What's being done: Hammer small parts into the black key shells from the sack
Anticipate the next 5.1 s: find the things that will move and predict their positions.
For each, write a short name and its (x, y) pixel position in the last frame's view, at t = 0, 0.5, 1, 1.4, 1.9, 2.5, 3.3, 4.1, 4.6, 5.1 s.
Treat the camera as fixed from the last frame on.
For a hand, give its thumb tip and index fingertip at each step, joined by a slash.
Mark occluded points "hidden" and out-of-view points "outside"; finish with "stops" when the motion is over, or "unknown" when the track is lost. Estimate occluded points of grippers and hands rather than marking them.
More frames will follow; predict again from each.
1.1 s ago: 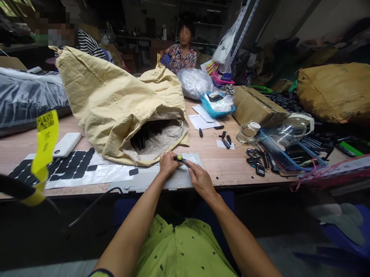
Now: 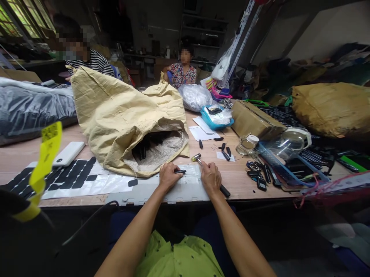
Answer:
small hammer with black handle: (208, 172) (209, 173) (209, 173) (210, 174) (208, 173) (207, 173) (190, 182) (213, 173) stops
black key shell: (180, 172) (190, 218) hidden hidden hidden hidden hidden hidden hidden hidden
black key shell: hidden hidden hidden hidden (147, 154) (180, 172) (182, 172) (182, 172) (189, 220) hidden
left hand: (180, 173)/(180, 172) (190, 222)/(192, 219) unknown
right hand: (204, 167)/(201, 162) (204, 168)/(201, 162) (203, 168)/(201, 162) (203, 168)/(201, 162) (202, 168)/(200, 162) (202, 168)/(199, 161) (191, 182)/(184, 174) (207, 165)/(204, 160) stops

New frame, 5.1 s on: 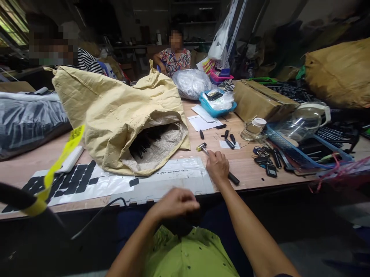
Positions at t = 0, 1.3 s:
left hand: (195, 202)/(193, 204) (182, 167)/(182, 164)

